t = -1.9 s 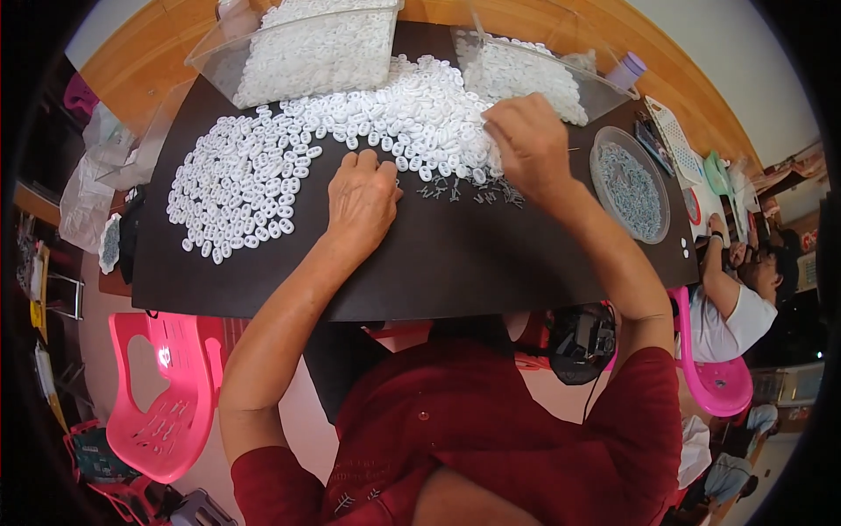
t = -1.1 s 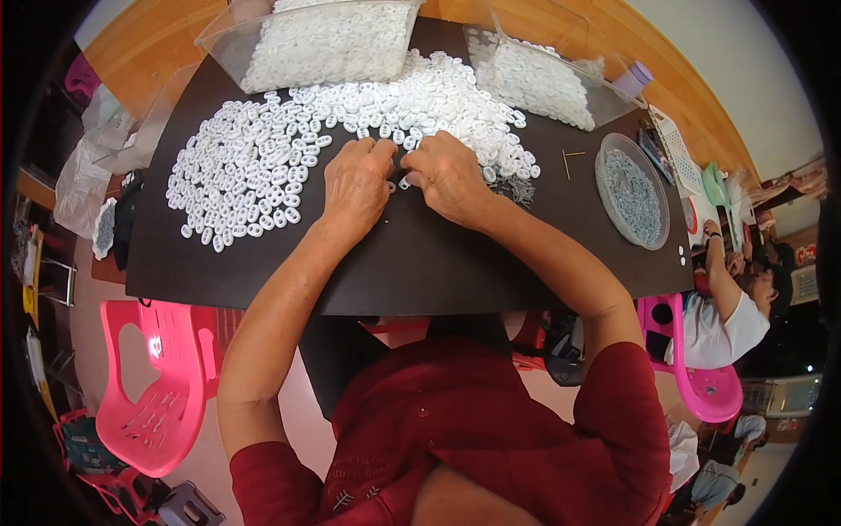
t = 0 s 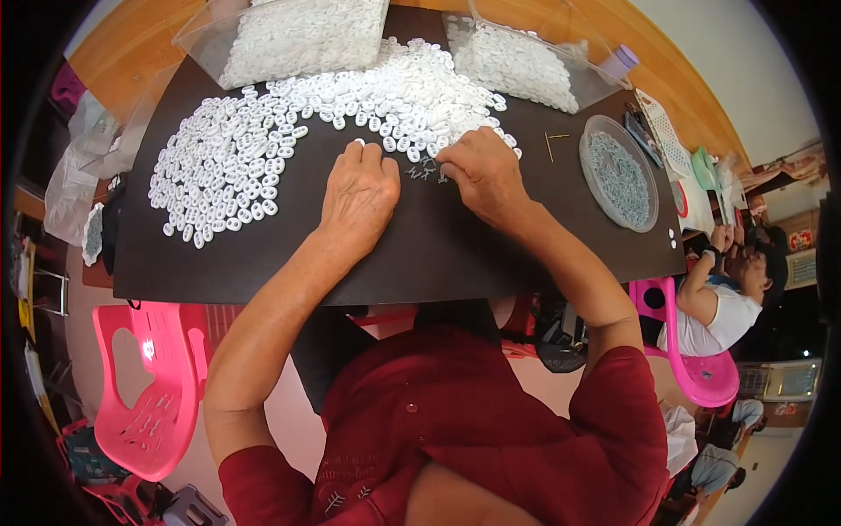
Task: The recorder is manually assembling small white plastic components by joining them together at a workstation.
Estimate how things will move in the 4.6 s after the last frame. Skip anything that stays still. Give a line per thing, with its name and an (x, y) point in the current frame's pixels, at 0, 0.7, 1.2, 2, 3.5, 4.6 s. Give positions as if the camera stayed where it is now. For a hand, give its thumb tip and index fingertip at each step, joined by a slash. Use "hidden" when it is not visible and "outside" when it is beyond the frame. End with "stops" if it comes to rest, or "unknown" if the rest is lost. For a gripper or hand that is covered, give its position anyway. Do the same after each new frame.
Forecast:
white oval plastic piece: hidden hidden (379, 201) (368, 225) (358, 234) (354, 232)
small grey pin: hidden hidden (422, 177) (379, 228) (369, 235) hidden
left hand: (373, 185)/(379, 181) (372, 186)/(371, 185) (378, 208)/(377, 197) (373, 226)/(375, 223) (362, 235)/(364, 233) (357, 235)/(356, 233)
right hand: (447, 165)/(446, 161) (442, 168)/(445, 168) (430, 181)/(430, 171) (388, 224)/(383, 202) (378, 231)/(375, 213) (367, 229)/(366, 213)

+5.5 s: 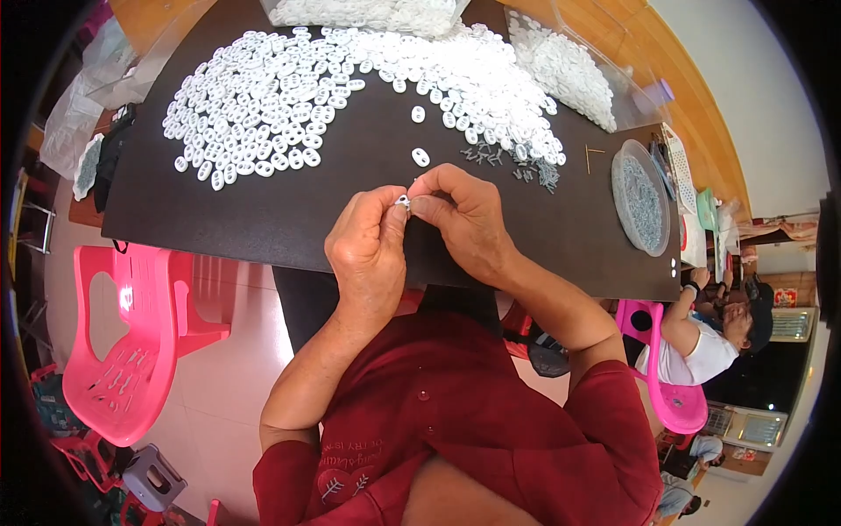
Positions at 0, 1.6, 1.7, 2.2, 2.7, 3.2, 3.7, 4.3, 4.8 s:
white oval plastic piece: (402, 201) (383, 188) (380, 189) (383, 189) (389, 188) (391, 193) (397, 200) (398, 202) (404, 213)
small grey pin: (407, 205) (395, 185) (393, 184) (395, 185) (398, 188) (400, 188) (404, 195) (406, 195) (415, 206)
white oval plastic piece: (420, 156) (420, 154) (417, 153) (412, 183) (406, 190) (418, 189) (415, 191) (424, 201) (427, 199)
left hand: (401, 207)/(401, 195) (384, 192)/(381, 172) (383, 191)/(381, 170) (383, 192)/(386, 173) (390, 190)/(393, 176) (389, 193)/(394, 182) (391, 198)/(400, 192) (391, 200)/(398, 194) (403, 211)/(406, 204)
right hand: (417, 202)/(416, 197) (427, 161)/(430, 147) (422, 161)/(427, 151) (422, 185)/(417, 174) (414, 199)/(405, 187) (426, 188)/(414, 179) (428, 194)/(422, 176) (435, 205)/(434, 190) (439, 192)/(437, 178)

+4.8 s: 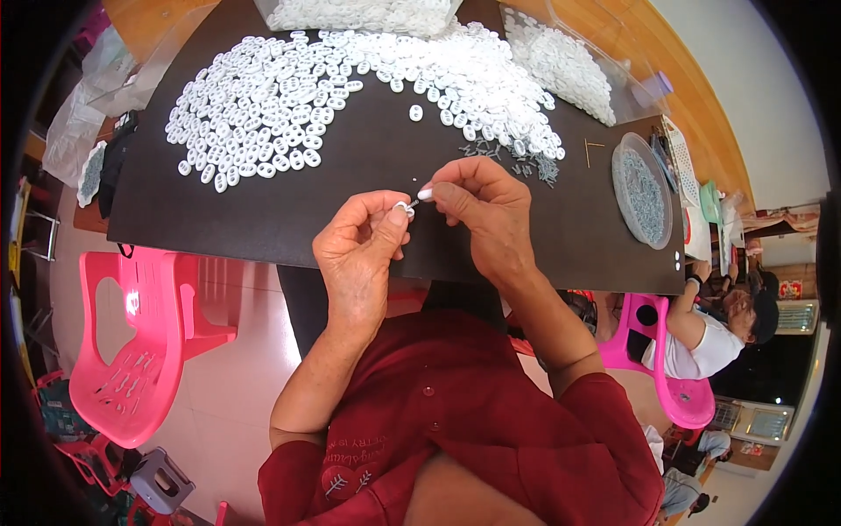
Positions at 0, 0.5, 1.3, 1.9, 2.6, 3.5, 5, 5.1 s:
white oval plastic piece: (426, 195) (414, 195) (415, 192) (413, 191) (417, 186) (406, 193) (419, 211) (424, 210)
right hand: (437, 188)/(436, 174) (422, 198)/(417, 187) (426, 192)/(427, 180) (424, 192)/(424, 180) (431, 184)/(425, 176) (419, 198)/(418, 184) (422, 226)/(424, 197) (427, 224)/(430, 197)

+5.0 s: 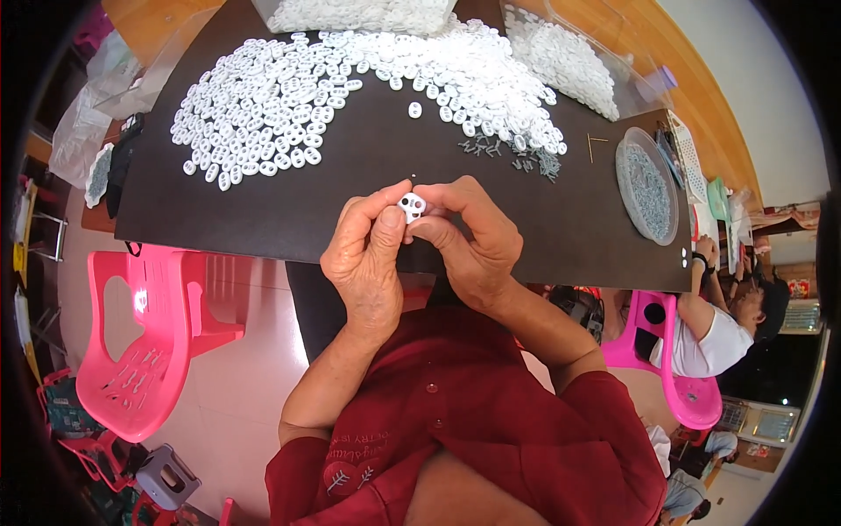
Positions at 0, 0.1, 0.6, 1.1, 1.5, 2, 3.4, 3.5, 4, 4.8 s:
white oval plastic piece: (409, 206) (413, 206) (483, 212) (541, 208) (558, 197) (588, 152) hidden hidden hidden hidden
white oval plastic piece: (415, 205) (420, 204) (489, 213) (544, 208) (560, 197) (589, 153) hidden hidden hidden hidden
left hand: (399, 208)/(404, 187) (403, 209)/(408, 186) (472, 218)/(471, 196) (528, 205)/(528, 194) (547, 190)/(547, 189) (505, 205)/(500, 186) (452, 215)/(449, 201) (453, 215)/(450, 201) (449, 216)/(449, 202) (431, 186)/(429, 175)
right hand: (420, 220)/(420, 192) (424, 219)/(425, 191) (480, 225)/(499, 195) (539, 214)/(557, 194) (558, 199)/(573, 184) (591, 159)/(598, 150) (497, 164)/(495, 147) (493, 159)/(489, 143) (467, 148)/(471, 134) (467, 152)/(475, 140)

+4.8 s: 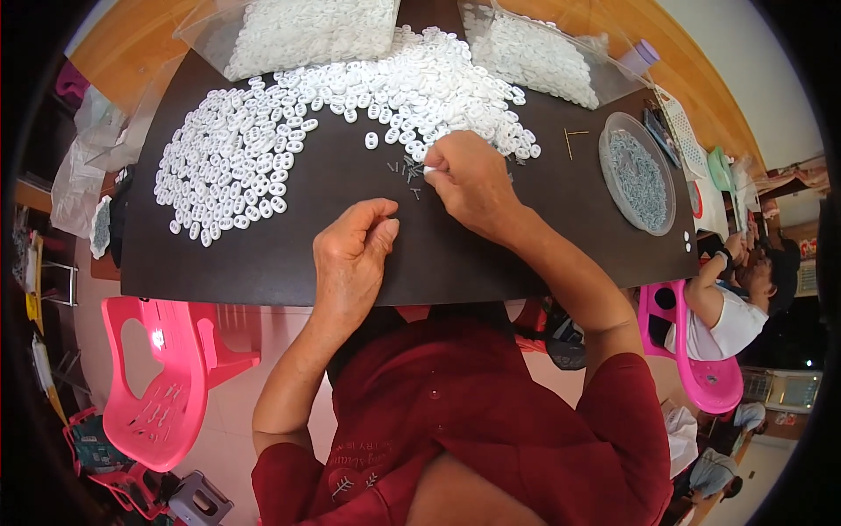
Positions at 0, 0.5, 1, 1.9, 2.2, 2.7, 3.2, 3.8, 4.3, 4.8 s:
white oval plastic piece: (430, 170) (458, 177) (471, 190) hidden hidden hidden (468, 190) stops
white oval plastic piece: hidden hidden hidden (386, 115) (381, 168) (379, 162) (390, 159) stops
left hand: (394, 219)/(393, 207) (372, 138)/(359, 127) (368, 135)/(353, 131) (381, 123)/(378, 118) (376, 159)/(378, 158) (379, 160)/(379, 151) (363, 135)/(362, 131) (320, 111)/(342, 88) (356, 115)/(377, 98) (363, 123)/(389, 114)
right hand: (433, 174)/(438, 162) (462, 180)/(465, 170) (465, 218)/(468, 208) (453, 205)/(456, 201) (451, 205)/(449, 197) (460, 201)/(455, 193) (480, 198)/(476, 191) (482, 194)/(481, 191) (486, 192)/(488, 185) (486, 193)/(489, 188)

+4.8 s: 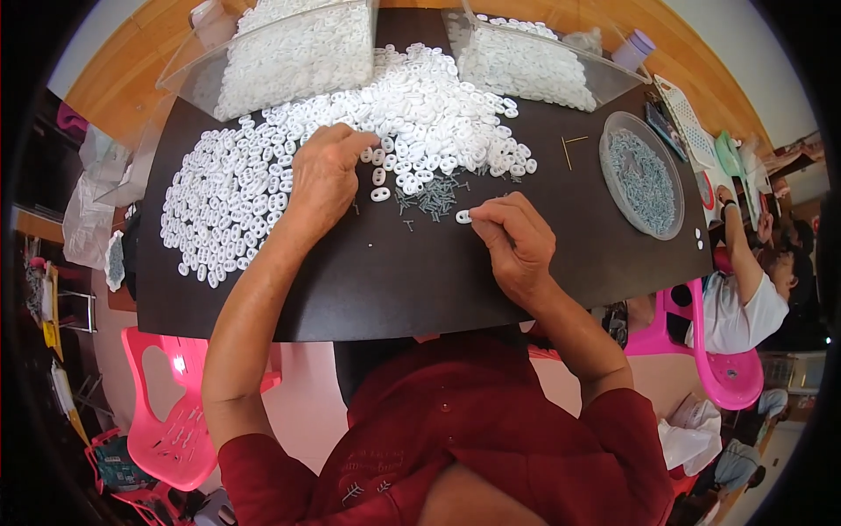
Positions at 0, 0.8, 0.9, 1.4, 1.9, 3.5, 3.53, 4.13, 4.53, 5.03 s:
left hand: (351, 156)/(375, 143) (390, 152)/(402, 138) (396, 152)/(412, 137) (340, 143)/(353, 130) (322, 155)/(345, 147) (382, 166)/(387, 150) (382, 167)/(386, 151) (348, 164)/(351, 155) (315, 169)/(323, 158) (314, 171)/(328, 160)

